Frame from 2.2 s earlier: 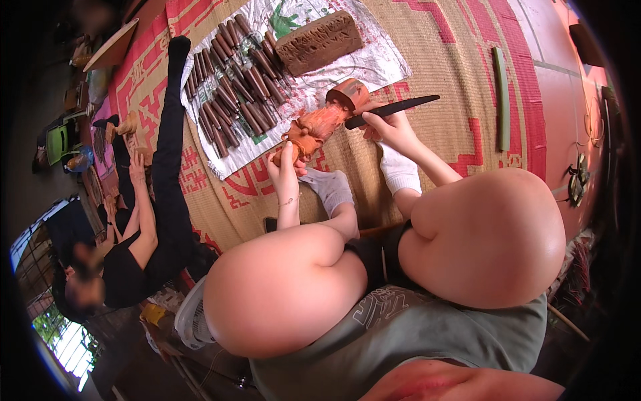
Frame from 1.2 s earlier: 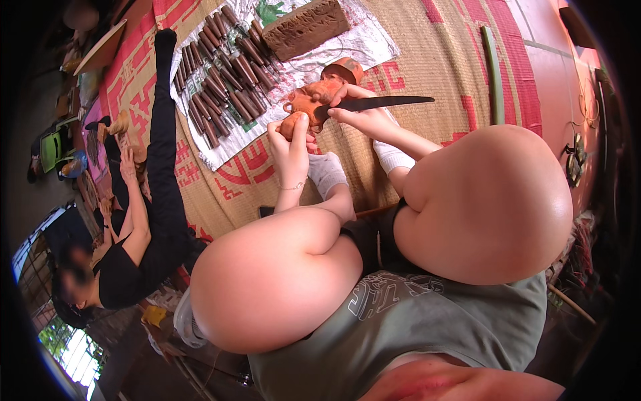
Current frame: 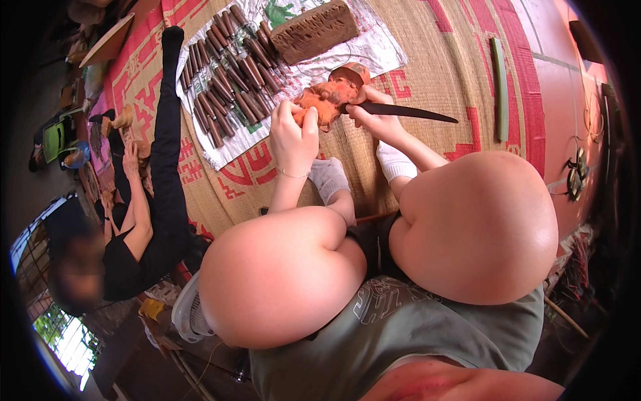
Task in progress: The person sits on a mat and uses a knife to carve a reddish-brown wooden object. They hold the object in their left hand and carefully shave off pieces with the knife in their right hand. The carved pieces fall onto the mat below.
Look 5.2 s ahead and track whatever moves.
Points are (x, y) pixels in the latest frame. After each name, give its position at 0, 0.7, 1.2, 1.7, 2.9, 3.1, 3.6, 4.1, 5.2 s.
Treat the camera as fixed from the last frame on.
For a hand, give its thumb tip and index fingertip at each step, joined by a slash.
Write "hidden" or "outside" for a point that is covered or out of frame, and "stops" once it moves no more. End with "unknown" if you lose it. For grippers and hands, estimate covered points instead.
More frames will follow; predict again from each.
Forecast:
long dark carving knife: (399, 110) (394, 108) (401, 102) (394, 103) (397, 101) (403, 103) (394, 99) (413, 76) hidden
left hand: (309, 109)/(300, 116) (316, 110)/(303, 114) (314, 110)/(302, 116) (311, 106)/(303, 115) (314, 104)/(309, 113) (312, 104)/(306, 114) (312, 104)/(305, 112) (333, 90)/(315, 88) (371, 33)/(359, 42)
right hand: (350, 108)/(357, 108) (344, 111)/(353, 109) (351, 104)/(360, 105) (341, 108)/(353, 107) (343, 107)/(354, 105) (353, 106)/(363, 104) (347, 106)/(358, 105) (380, 103)/(386, 102) (308, 302)/(293, 289)

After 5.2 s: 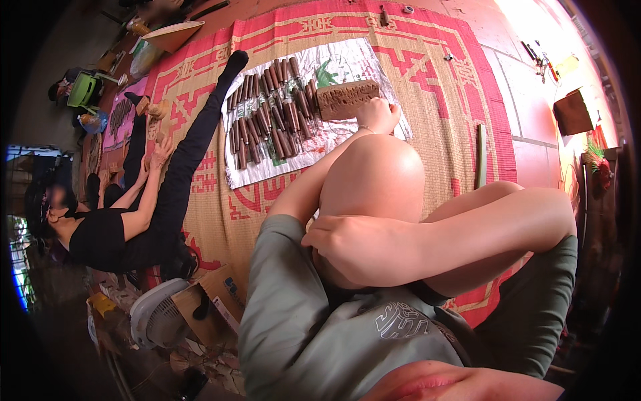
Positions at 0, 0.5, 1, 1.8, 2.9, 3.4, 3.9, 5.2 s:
left hand: (393, 107)/(384, 113) (398, 107)/(391, 110) (405, 104)/(399, 103) (402, 99)/(401, 98) (389, 105)/(385, 109) (390, 105)/(385, 112) (372, 103)/(367, 110) (374, 126)/(365, 135)
right hand: (337, 258)/(325, 247) (298, 274)/(308, 283) (342, 307)/(317, 313) (340, 328)/(314, 324) (357, 326)/(356, 326) (328, 332)/(314, 322) (354, 300)/(319, 273) (391, 166)/(392, 153)

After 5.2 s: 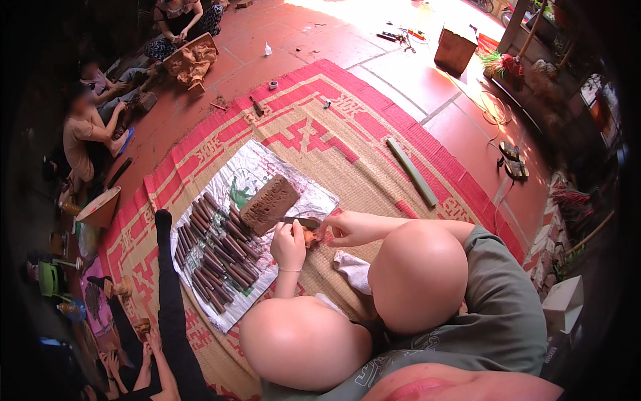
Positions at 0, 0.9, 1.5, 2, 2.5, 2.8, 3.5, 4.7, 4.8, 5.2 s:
reddish-brown wooden figurine: (311, 234) (311, 228) (314, 229) (313, 230) (299, 235) (287, 242) (283, 242) (286, 242) stops
long dark carving knife: (299, 222) (309, 186) (322, 180) (326, 179) (332, 188) (325, 202) (313, 227) (320, 227) (322, 226) (327, 223)
left hand: (297, 221)/(295, 232) (301, 220)/(299, 221) (308, 217)/(304, 218) (304, 219)/(302, 221) (278, 226)/(281, 228) (259, 241)/(266, 240) (262, 247)/(262, 252) (270, 245)/(266, 252) stops
right hand: (329, 247)/(324, 235) (300, 205)/(306, 204) (315, 183)/(315, 190) (321, 179)/(318, 189) (317, 194)/(321, 199) (313, 204)/(304, 209) (295, 241)/(293, 239) (304, 237)/(304, 238) (305, 236)/(306, 237) (309, 234)/(310, 235)

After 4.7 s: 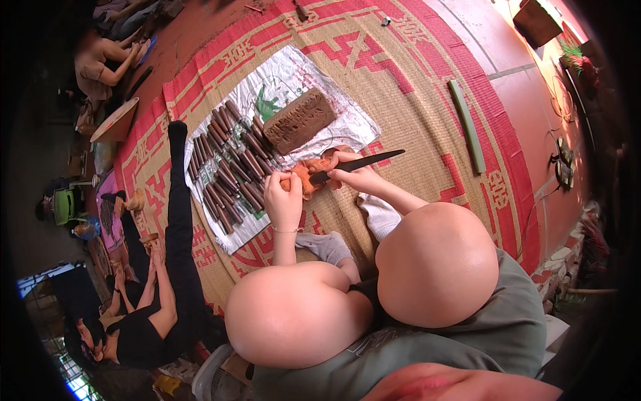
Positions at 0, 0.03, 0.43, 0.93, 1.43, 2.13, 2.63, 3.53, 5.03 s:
long dark carving knife: (357, 163) (359, 163) (365, 160) (363, 160) (362, 164) (368, 158) stops

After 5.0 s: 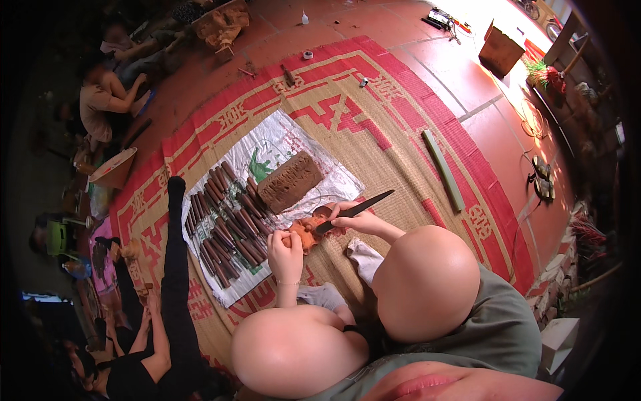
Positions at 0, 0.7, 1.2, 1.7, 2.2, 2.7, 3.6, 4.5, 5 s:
reddish-brown wooden figurine: (309, 228) (311, 228) (312, 228) (313, 227) (309, 232) (308, 235) (318, 237) stops
right hand: (335, 224)/(335, 223) (335, 226)/(333, 226) (333, 226)/(333, 226) (334, 224)/(333, 223) (319, 230)/(323, 225) (315, 236)/(322, 234) (327, 221)/(332, 218) stops

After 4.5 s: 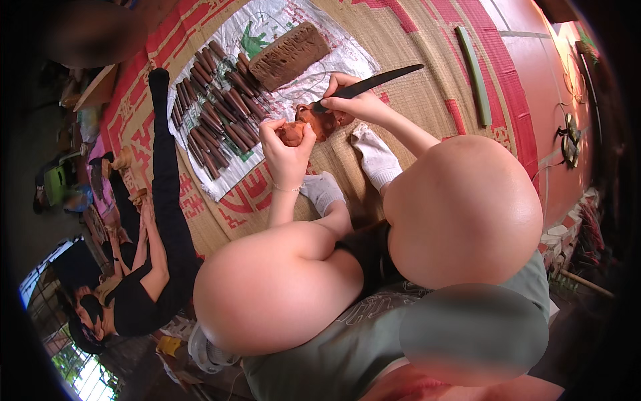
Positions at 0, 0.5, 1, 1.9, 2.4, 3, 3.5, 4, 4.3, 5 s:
reddish-brown wooden figurine: (314, 122) (314, 120) (315, 124) (304, 129) (306, 134) (311, 132) (314, 134) (315, 131) (316, 135) (319, 136)
long dark carving knife: (367, 85) (373, 86) (393, 81) (400, 87) (393, 90) (393, 90) (394, 90) (388, 95) (386, 95) (399, 90)
left hand: (307, 127)/(284, 123) (297, 126)/(278, 121) (280, 130)/(269, 128) (258, 145)/(264, 150) (263, 154)/(265, 156) (265, 143)/(268, 145) (260, 145)/(262, 138) (263, 140)/(266, 136) (267, 142)/(267, 129) (272, 133)/(268, 131)
right hand: (326, 104)/(334, 102) (331, 102)/(338, 99) (357, 89)/(361, 88) (368, 92)/(371, 92) (362, 98)/(366, 97) (362, 97)/(365, 96) (363, 95)/(366, 95) (356, 103)/(360, 101) (353, 103)/(356, 101) (365, 92)/(369, 91)

